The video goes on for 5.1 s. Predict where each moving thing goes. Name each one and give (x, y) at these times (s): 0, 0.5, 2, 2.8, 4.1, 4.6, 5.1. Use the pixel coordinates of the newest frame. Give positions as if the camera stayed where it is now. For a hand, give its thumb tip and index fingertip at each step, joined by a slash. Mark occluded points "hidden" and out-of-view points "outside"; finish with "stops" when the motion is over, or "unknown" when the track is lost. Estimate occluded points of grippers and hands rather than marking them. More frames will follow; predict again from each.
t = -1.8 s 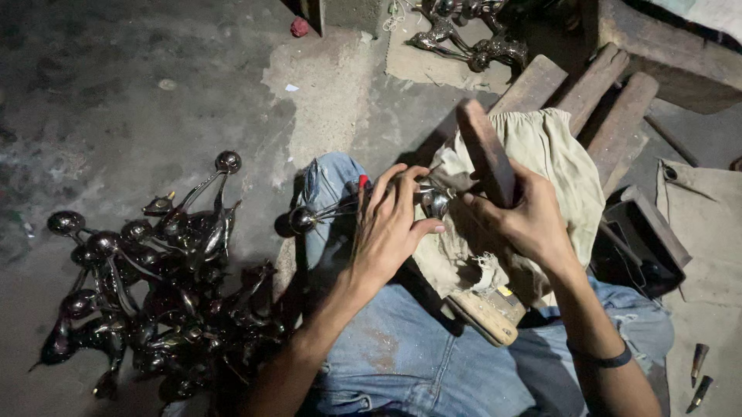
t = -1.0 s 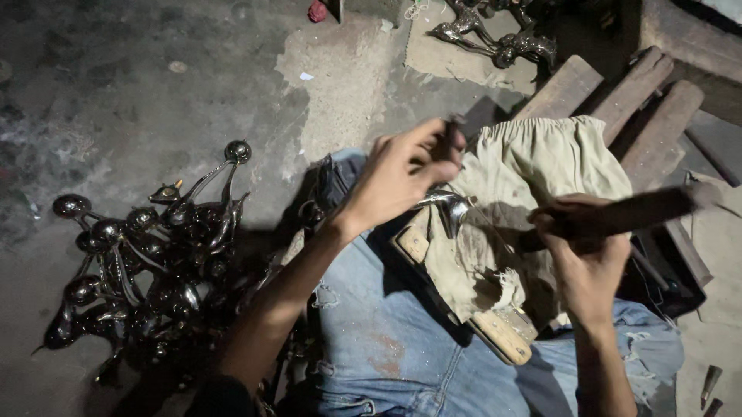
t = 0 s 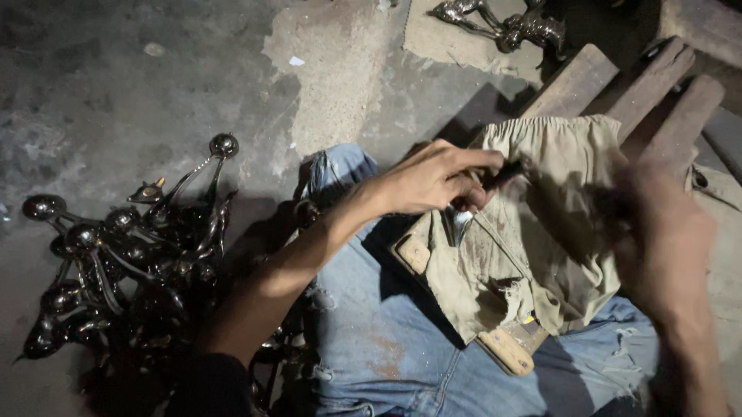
wooden striking block: (626, 208) (632, 213) (561, 143) (694, 106) (600, 122) (527, 133) (679, 245)
metal punch with red band: (493, 183) (500, 194) (476, 164) (478, 166) (474, 158) (466, 160) (479, 183)
left hand: (474, 183)/(507, 167) (468, 194)/(511, 181) (465, 181)/(477, 154) (472, 185)/(484, 170) (470, 182)/(475, 158) (459, 177)/(465, 153) (483, 209)/(488, 179)
right hand: (616, 218)/(617, 179) (635, 224)/(639, 193) (591, 191)/(573, 118) (647, 152)/(708, 89) (602, 182)/(620, 127) (592, 172)/(555, 114) (599, 266)/(650, 236)

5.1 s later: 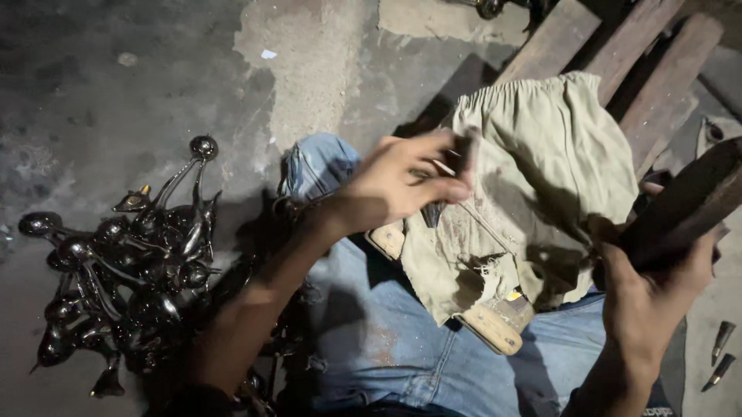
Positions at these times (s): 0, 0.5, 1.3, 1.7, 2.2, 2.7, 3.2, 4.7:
wooden striking block: (684, 206) (681, 212) (535, 64) (487, 111) (499, 82) (500, 120) (493, 103) (504, 107)
metal punch with red band: (460, 160) (433, 160) (440, 170) (437, 167) stops
left hand: (466, 187)/(471, 155) (446, 180)/(439, 158) (438, 172)/(439, 173) (434, 172)/(435, 170) (427, 168)/(429, 170) (428, 170)/(429, 168) (429, 174)/(429, 165) (426, 180)/(427, 172)
right hand: (599, 236)/(652, 200) (621, 236)/(668, 204) (556, 123)/(547, 42) (557, 143)/(515, 72) (580, 125)/(538, 68) (572, 131)/(538, 57) (565, 139)/(530, 76) (582, 144)/(546, 64)

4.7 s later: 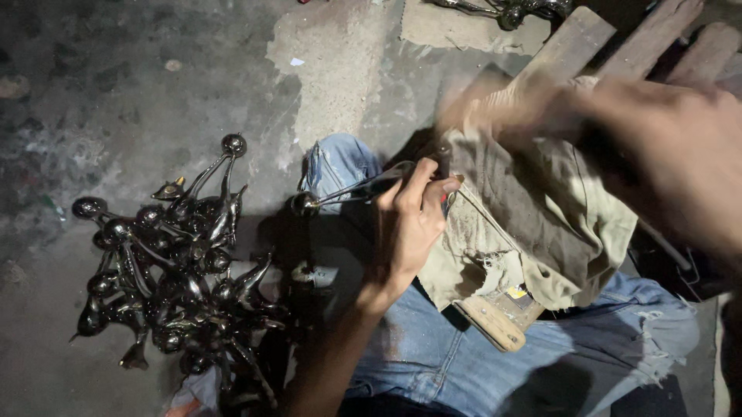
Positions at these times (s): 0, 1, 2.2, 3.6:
wooden striking block: (516, 112) (551, 90) (498, 172) (655, 190)
metal punch with red band: (443, 168) (443, 179) (428, 193) (481, 177)
shiny long-legged metal bird figurine: (390, 177) (387, 183) (382, 182) (360, 191)
left hand: (437, 181)/(438, 173) (440, 189)/(441, 189) (422, 201)/(424, 196) (473, 197)/(485, 164)
right hand: (595, 150)/(558, 71) (579, 156)/(546, 87) (552, 188)/(524, 130) (605, 261)/(630, 259)

